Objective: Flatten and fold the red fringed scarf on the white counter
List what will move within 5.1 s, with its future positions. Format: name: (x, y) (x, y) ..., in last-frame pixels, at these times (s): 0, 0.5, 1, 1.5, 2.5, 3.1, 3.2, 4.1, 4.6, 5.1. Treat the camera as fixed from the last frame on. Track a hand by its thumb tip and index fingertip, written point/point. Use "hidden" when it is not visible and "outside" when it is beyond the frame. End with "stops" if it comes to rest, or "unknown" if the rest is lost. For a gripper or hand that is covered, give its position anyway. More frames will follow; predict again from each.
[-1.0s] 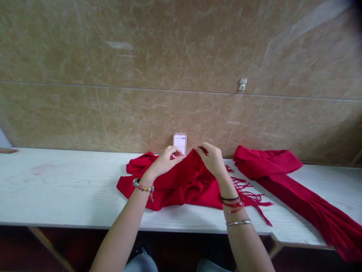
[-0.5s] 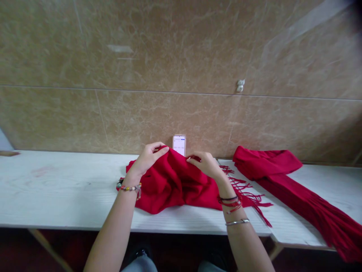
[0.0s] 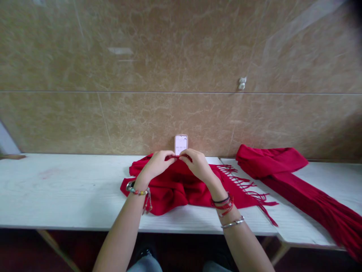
red fringed scarf: (181, 185) (180, 183) (179, 182) (179, 181) (177, 182) (184, 179) (184, 178) (180, 190) (181, 181) (178, 187)
left hand: (176, 158)/(177, 158) (164, 157)/(165, 155) (156, 153)/(158, 157) (169, 151)/(171, 154) (157, 155)/(158, 152) (180, 152)/(180, 157) (178, 151)/(178, 157) (183, 156)/(183, 161) (176, 155)/(175, 161) (183, 161)/(183, 167)
right hand: (181, 158)/(178, 158) (180, 159)/(180, 159) (188, 161)/(187, 162) (189, 161)/(187, 161) (205, 159)/(198, 158) (207, 149)/(204, 149) (207, 151)/(204, 150) (193, 160)/(190, 157) (204, 148)/(197, 143) (182, 166)/(178, 162)

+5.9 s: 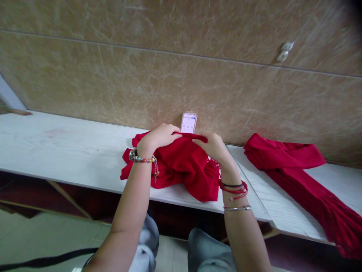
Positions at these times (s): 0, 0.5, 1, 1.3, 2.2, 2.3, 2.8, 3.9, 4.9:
left hand: (181, 136)/(181, 142) (184, 140)/(187, 143) (180, 140)/(184, 144) (167, 138)/(173, 141) (183, 140)/(182, 144) (181, 139)/(181, 143) (177, 142)/(175, 143) (180, 142)/(177, 146) (180, 141)/(177, 145)
right hand: (194, 140)/(192, 142) (196, 141)/(190, 140) (190, 144)/(184, 141) (203, 147)/(198, 142) (192, 142)/(187, 143) (191, 142)/(189, 139) (201, 142)/(196, 142) (193, 144)/(190, 144) (188, 145)/(186, 138)

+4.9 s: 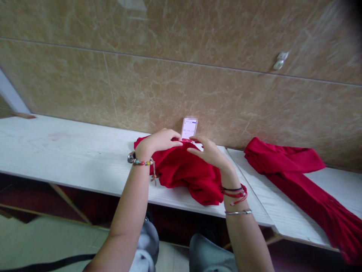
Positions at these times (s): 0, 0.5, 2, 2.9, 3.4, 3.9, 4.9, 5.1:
left hand: (182, 144)/(179, 148) (179, 143)/(177, 147) (180, 140)/(175, 145) (183, 141)/(179, 145) (177, 139)/(175, 142) (177, 138)/(176, 140) (180, 144)/(178, 146) (181, 139)/(181, 141)
right hand: (190, 148)/(188, 142) (196, 148)/(192, 143) (217, 134)/(215, 136) (195, 145)/(193, 138) (203, 142)/(198, 141) (199, 140)/(197, 140) (211, 140)/(207, 141) (197, 146)/(197, 139)

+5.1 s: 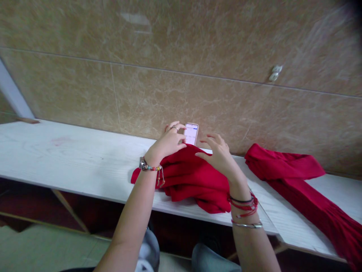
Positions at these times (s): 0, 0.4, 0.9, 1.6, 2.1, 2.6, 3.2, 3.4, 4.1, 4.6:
red fringed scarf: (192, 178) (191, 178) (192, 168) (192, 179) (195, 171) (195, 177) (193, 178) stops
left hand: (185, 145)/(184, 147) (189, 149)/(192, 148) (165, 128)/(166, 132) (192, 159)/(196, 159) (175, 140)/(181, 138) (192, 155)/(197, 147) (190, 142)/(190, 145) (189, 146)/(191, 147) (186, 145)/(189, 147) (179, 143)/(184, 144)
right hand: (200, 152)/(200, 145) (202, 145)/(197, 146) (227, 138)/(220, 134) (222, 144)/(215, 141) (230, 142)/(223, 138) (213, 145)/(208, 144) (199, 151)/(199, 143) (208, 144)/(201, 143) (200, 145)/(196, 146) (198, 151)/(199, 141)

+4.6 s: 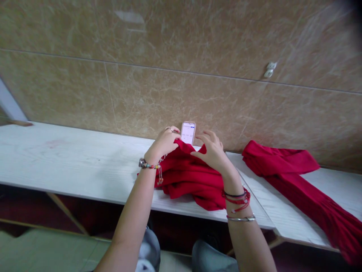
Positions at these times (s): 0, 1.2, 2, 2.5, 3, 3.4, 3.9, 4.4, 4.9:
left hand: (176, 142)/(181, 144) (168, 139)/(170, 142) (155, 140)/(155, 144) (171, 151)/(171, 140) (190, 147)/(190, 145) (188, 153)/(190, 152) (183, 148)/(184, 150) (174, 147)/(175, 148) (177, 144)/(177, 146)
right hand: (195, 150)/(196, 140) (220, 140)/(216, 139) (209, 147)/(205, 147) (216, 139)/(214, 139) (216, 150)/(215, 143) (197, 150)/(194, 149) (200, 156)/(200, 146) (213, 146)/(212, 148) (207, 145)/(204, 146)

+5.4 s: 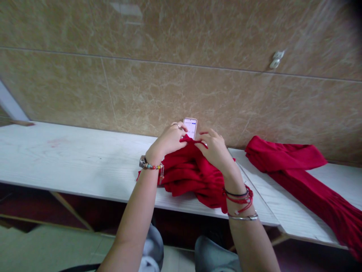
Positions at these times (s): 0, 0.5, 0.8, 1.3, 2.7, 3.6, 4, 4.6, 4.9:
left hand: (186, 141)/(187, 143) (196, 154)/(195, 147) (184, 141)/(186, 143) (189, 140)/(190, 143) (178, 141)/(178, 143) (186, 144)/(186, 146) (179, 144)/(175, 143) (185, 149)/(180, 146) (193, 143)/(196, 144)
right hand: (197, 143)/(193, 142) (216, 134)/(214, 138) (218, 140)/(219, 137) (197, 146)/(196, 143) (207, 147)/(206, 139) (194, 148)/(191, 142) (213, 144)/(212, 142) (212, 138)/(212, 140) (209, 142)/(203, 141)

